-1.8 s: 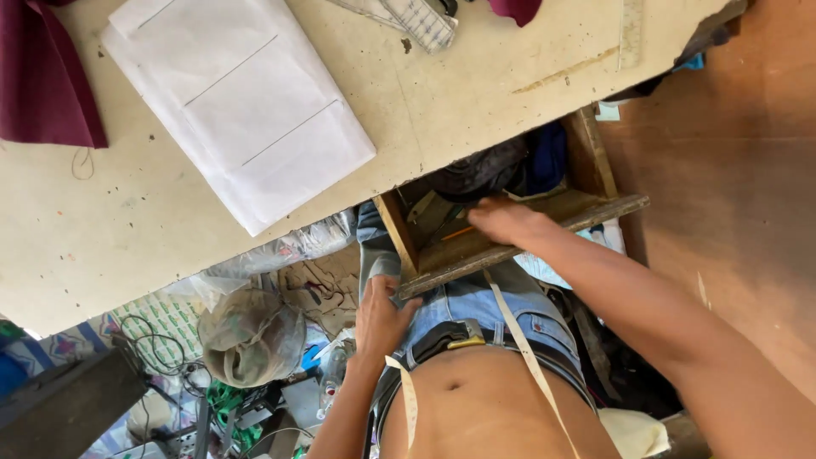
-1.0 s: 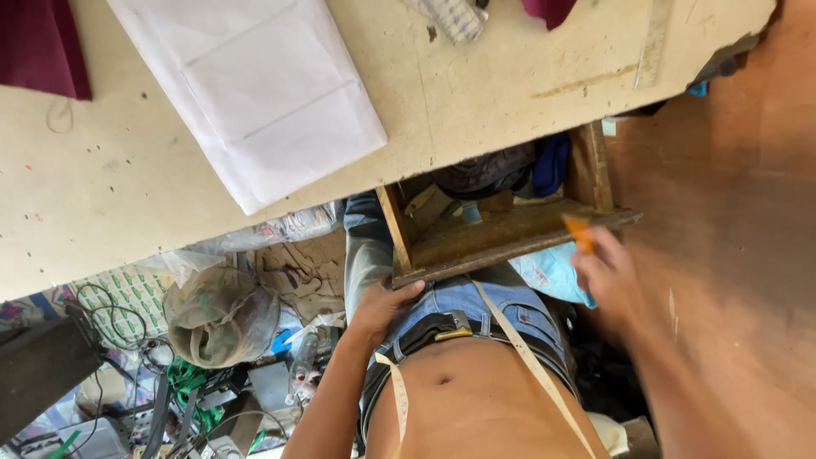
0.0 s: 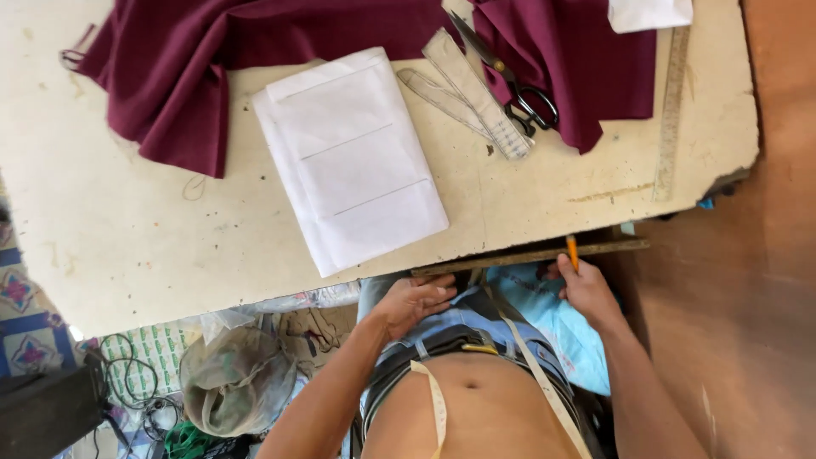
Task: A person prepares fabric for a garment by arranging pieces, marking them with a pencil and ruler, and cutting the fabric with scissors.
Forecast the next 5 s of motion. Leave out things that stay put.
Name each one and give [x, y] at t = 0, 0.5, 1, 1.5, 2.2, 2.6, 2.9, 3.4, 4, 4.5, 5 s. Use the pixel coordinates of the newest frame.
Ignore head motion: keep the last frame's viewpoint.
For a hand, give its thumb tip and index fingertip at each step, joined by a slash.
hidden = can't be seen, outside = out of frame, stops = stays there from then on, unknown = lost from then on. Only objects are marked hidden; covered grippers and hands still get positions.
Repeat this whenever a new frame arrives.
orange pencil: [574, 254] [663, 241] [691, 242] [547, 122] [519, 127] [431, 189] [379, 218] [414, 193] [464, 129] [489, 97] [428, 151]
folded white fabric: [351, 162] [351, 162] [351, 162] [361, 166] [337, 158] [320, 154] [321, 149] [322, 155] [316, 148] stops
wide blunt-ended collar template: [474, 92] [474, 92] [474, 92] [474, 92] [474, 87] [412, 124] [360, 155] [365, 168] [343, 175] [292, 187] [306, 181]
narrow pointed collar template: [453, 107] [453, 107] [453, 107] [453, 107] [453, 107] [453, 107] [453, 107] [453, 107] [453, 107] [468, 99] [382, 165]
left hand: [444, 292]/[443, 280] [449, 290]/[415, 285] [451, 297]/[424, 294] [443, 198]/[383, 166] [353, 214]/[348, 153] [375, 194]/[347, 162] [376, 196]/[348, 153] [383, 186]/[363, 160] [370, 197]/[357, 163] [341, 203]/[309, 180] [357, 207]/[328, 186]
right hand: [562, 253]/[553, 285] [653, 230]/[643, 243] [677, 237]/[659, 242] [523, 140]/[538, 128] [507, 147]/[526, 131] [443, 190]/[447, 183] [376, 237]/[394, 218] [412, 218]/[419, 195] [455, 145]/[467, 131] [485, 118]/[496, 108] [418, 168]/[426, 169]

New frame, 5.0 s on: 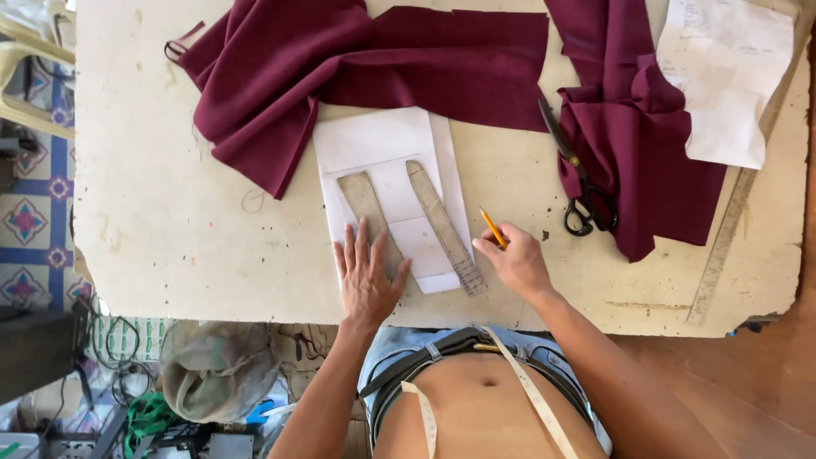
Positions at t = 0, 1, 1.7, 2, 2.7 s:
orange pencil: [493, 229] [487, 257] [449, 281] [445, 281] [496, 318]
narrow pointed collar template: [444, 227] [442, 227] [413, 235] [412, 230] [404, 220]
left hand: [409, 260]/[386, 232] [419, 252]/[388, 223] [424, 235]/[405, 214] [438, 247]/[417, 220] [424, 246]/[405, 207]
right hand: [479, 241]/[484, 242] [467, 281]/[481, 267] [436, 300]/[445, 286] [438, 299]/[445, 291] [487, 329]/[505, 336]

